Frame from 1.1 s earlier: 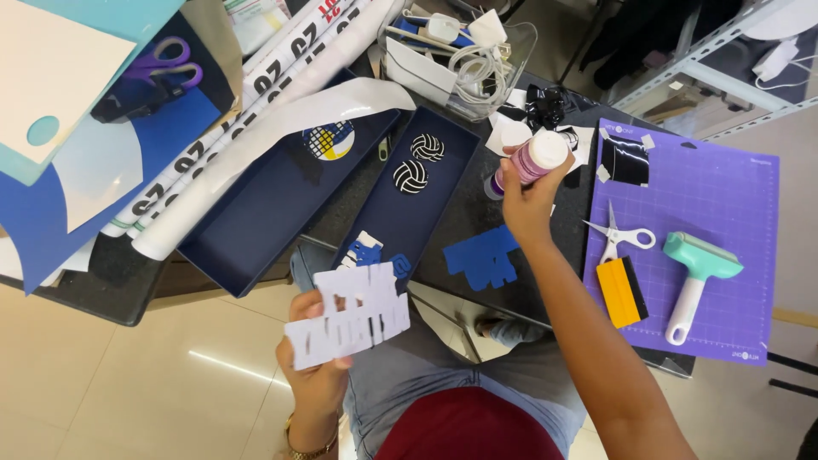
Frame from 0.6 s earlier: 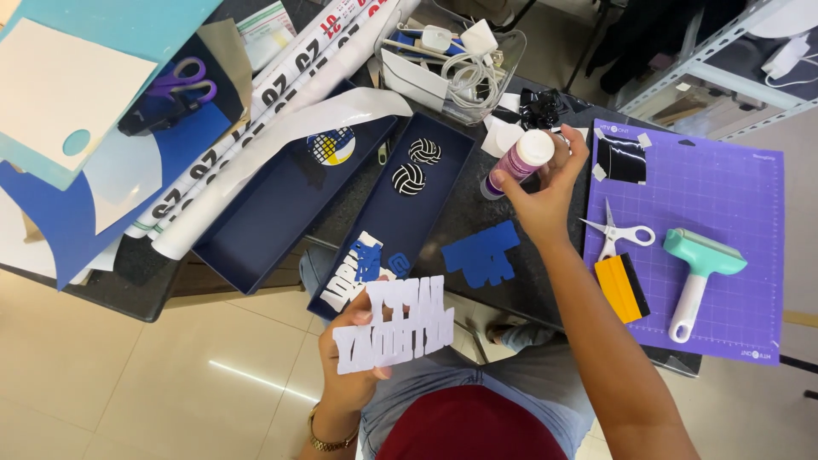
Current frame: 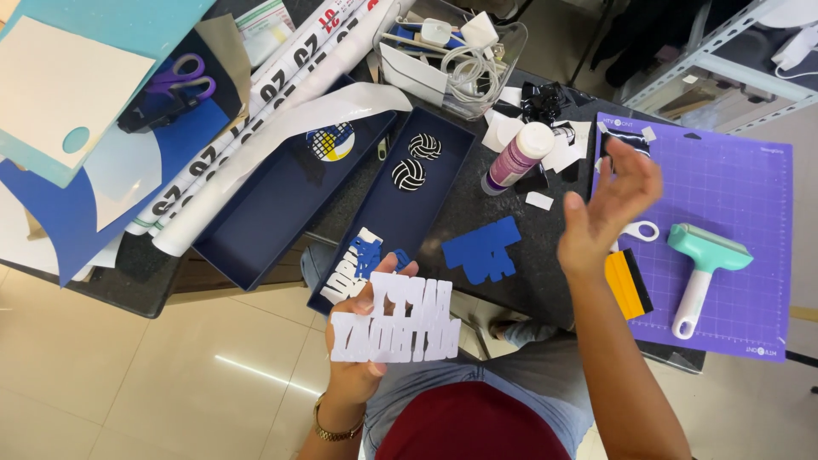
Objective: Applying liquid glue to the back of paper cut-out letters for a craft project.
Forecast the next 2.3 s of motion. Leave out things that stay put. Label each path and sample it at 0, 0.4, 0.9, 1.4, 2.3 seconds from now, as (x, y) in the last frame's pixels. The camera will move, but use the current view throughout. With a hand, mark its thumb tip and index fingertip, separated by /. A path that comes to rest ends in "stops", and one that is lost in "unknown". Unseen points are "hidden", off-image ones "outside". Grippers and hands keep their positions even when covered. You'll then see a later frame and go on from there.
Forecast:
Happy Birthday paper cut-out: (399, 321) (383, 314) (347, 353) (473, 369) (348, 306)
left hand: (380, 368)/(371, 314) (362, 356)/(355, 302) (342, 394)/(344, 312) (481, 402)/(496, 326) (369, 331)/(340, 268)
right hand: (572, 194)/(637, 160) (631, 260)/(700, 243) (586, 296)/(643, 277) (557, 319)/(588, 293) (466, 302)/(465, 286)

